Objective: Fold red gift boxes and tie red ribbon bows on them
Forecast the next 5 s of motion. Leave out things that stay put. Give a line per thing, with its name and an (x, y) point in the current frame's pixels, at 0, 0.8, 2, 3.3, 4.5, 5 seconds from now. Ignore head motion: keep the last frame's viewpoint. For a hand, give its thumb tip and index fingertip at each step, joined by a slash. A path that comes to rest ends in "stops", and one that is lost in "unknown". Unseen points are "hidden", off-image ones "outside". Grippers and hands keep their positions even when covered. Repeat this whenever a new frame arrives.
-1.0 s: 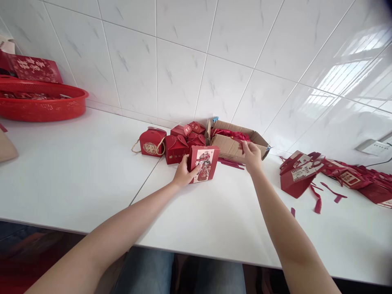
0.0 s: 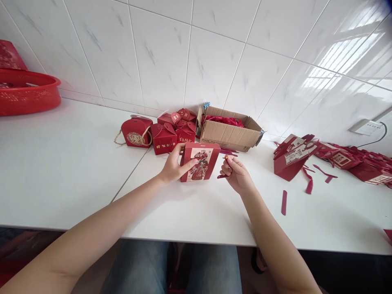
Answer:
red gift box with illustrated cream panel: (200, 162) (201, 174) (202, 180) (207, 172) stops
red ribbon strap: (223, 174) hidden hidden hidden (209, 202) (205, 203)
left hand: (197, 160)/(192, 149) (198, 161)/(195, 154) (202, 170)/(199, 169) (205, 188)/(208, 188) (203, 184)/(206, 183) (203, 183)/(205, 186)
right hand: (228, 158)/(227, 162) (217, 172)/(216, 172) (216, 173)/(212, 174) (212, 190)/(210, 189) (209, 184)/(207, 184) (208, 186)/(206, 185)

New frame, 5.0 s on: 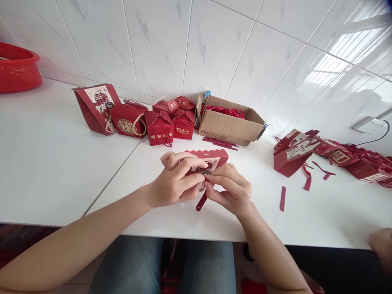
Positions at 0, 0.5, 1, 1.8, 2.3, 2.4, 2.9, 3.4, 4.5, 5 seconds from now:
red gift box with illustrated cream panel: (208, 165) (206, 166) (202, 171) (201, 175) (199, 176) (199, 176) (200, 181) (205, 184) (216, 173) (207, 185)
red ribbon strap: (202, 201) (196, 190) (202, 179) (200, 179) (204, 178) (204, 178) (203, 181) (200, 177) (208, 160) (215, 156)
left hand: (200, 179)/(202, 182) (193, 176)/(196, 179) (197, 166)/(199, 151) (201, 164)/(199, 154) (203, 163)/(197, 162) (203, 163)/(197, 163) (204, 168)/(200, 167) (207, 181)/(198, 169) (193, 161)/(190, 162) (204, 142)/(204, 149)
right hand: (206, 182)/(204, 181) (206, 187)/(201, 180) (212, 174)/(209, 173) (214, 169)/(208, 172) (216, 170)/(212, 172) (214, 170)/(210, 172) (214, 169)/(212, 168) (211, 176)/(218, 166) (231, 159)/(242, 156) (228, 167)/(241, 167)

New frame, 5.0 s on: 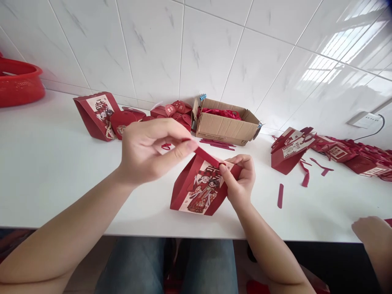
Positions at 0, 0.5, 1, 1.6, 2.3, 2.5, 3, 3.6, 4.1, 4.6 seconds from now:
red gift box with illustrated cream panel: (202, 185) (205, 188) (202, 198) (201, 192) (201, 190) (201, 191) (203, 183) (205, 169) stops
red ribbon strap: (207, 156) (197, 180) (193, 158) (203, 170) (201, 169) (201, 172) (201, 179) (198, 184) stops
left hand: (195, 144)/(195, 150) (174, 191)/(180, 197) (179, 139)/(180, 136) (210, 166)/(214, 161) (207, 170)/(212, 178) (206, 173)/(214, 176) (203, 179)/(206, 177) (202, 173)/(206, 179) stops
right hand: (221, 166)/(234, 166) (224, 168)/(234, 168) (211, 180)/(225, 175) (210, 187)/(223, 188) (210, 184)/(222, 182) (210, 183)/(222, 182) (209, 181)/(214, 170) (208, 179)/(205, 171) (207, 178)/(206, 173) (204, 176)/(206, 173)

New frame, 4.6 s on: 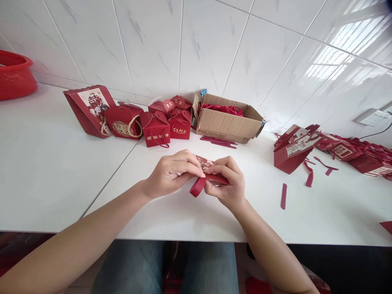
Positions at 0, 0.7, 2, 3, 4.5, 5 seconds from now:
red gift box with illustrated cream panel: (205, 169) (202, 169) (201, 172) (210, 164) (270, 148) (270, 148)
red ribbon strap: (197, 187) (199, 181) (202, 176) (226, 161) hidden (285, 128)
left hand: (200, 172)/(206, 181) (200, 173)/(205, 177) (201, 174)/(198, 151) (202, 169)/(199, 150) (189, 163)/(189, 165) (190, 164)/(190, 166)
right hand: (204, 177)/(206, 174) (207, 176)/(205, 172) (209, 177)/(206, 172) (227, 161)/(226, 161) (225, 124)/(229, 111) (225, 120)/(225, 127)

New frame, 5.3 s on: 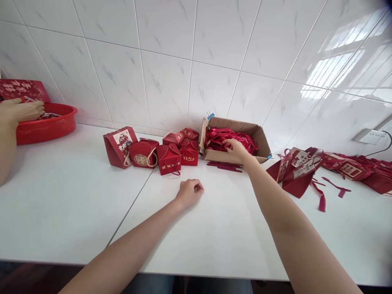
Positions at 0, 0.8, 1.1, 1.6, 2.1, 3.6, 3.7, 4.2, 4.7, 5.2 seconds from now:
red ribbon strap: hidden hidden (224, 140) (225, 136) (223, 158) (201, 210) (204, 210) (200, 206) (204, 197) (210, 217)
right hand: (228, 147)/(223, 144) (221, 145)/(221, 144) (222, 141)/(223, 140) (226, 136)/(225, 140) (224, 156)/(221, 162) (210, 194)/(210, 189) (210, 193)/(209, 189) (211, 192)/(211, 190) stops

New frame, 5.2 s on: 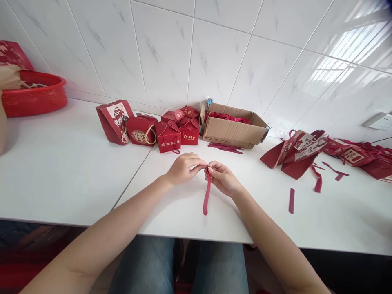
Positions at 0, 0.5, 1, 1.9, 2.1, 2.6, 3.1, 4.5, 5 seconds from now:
red gift box with illustrated cream panel: (115, 122) (115, 122) (146, 138) (210, 173) (210, 174) (211, 175) (210, 177) (199, 185) (197, 187)
red ribbon strap: (207, 191) (211, 187) (209, 180) (208, 176) (209, 177) (213, 181) (208, 173) (202, 174) (201, 173)
left hand: (206, 166)/(207, 168) (162, 125)/(157, 122) unknown
right hand: (209, 169)/(210, 168) (212, 166)/(213, 166) (214, 162)/(214, 162) (215, 163)/(216, 162) (216, 163)/(216, 163) (217, 163)/(226, 162) (216, 166)/(225, 165) (208, 184)/(222, 181) (204, 192)/(219, 187)

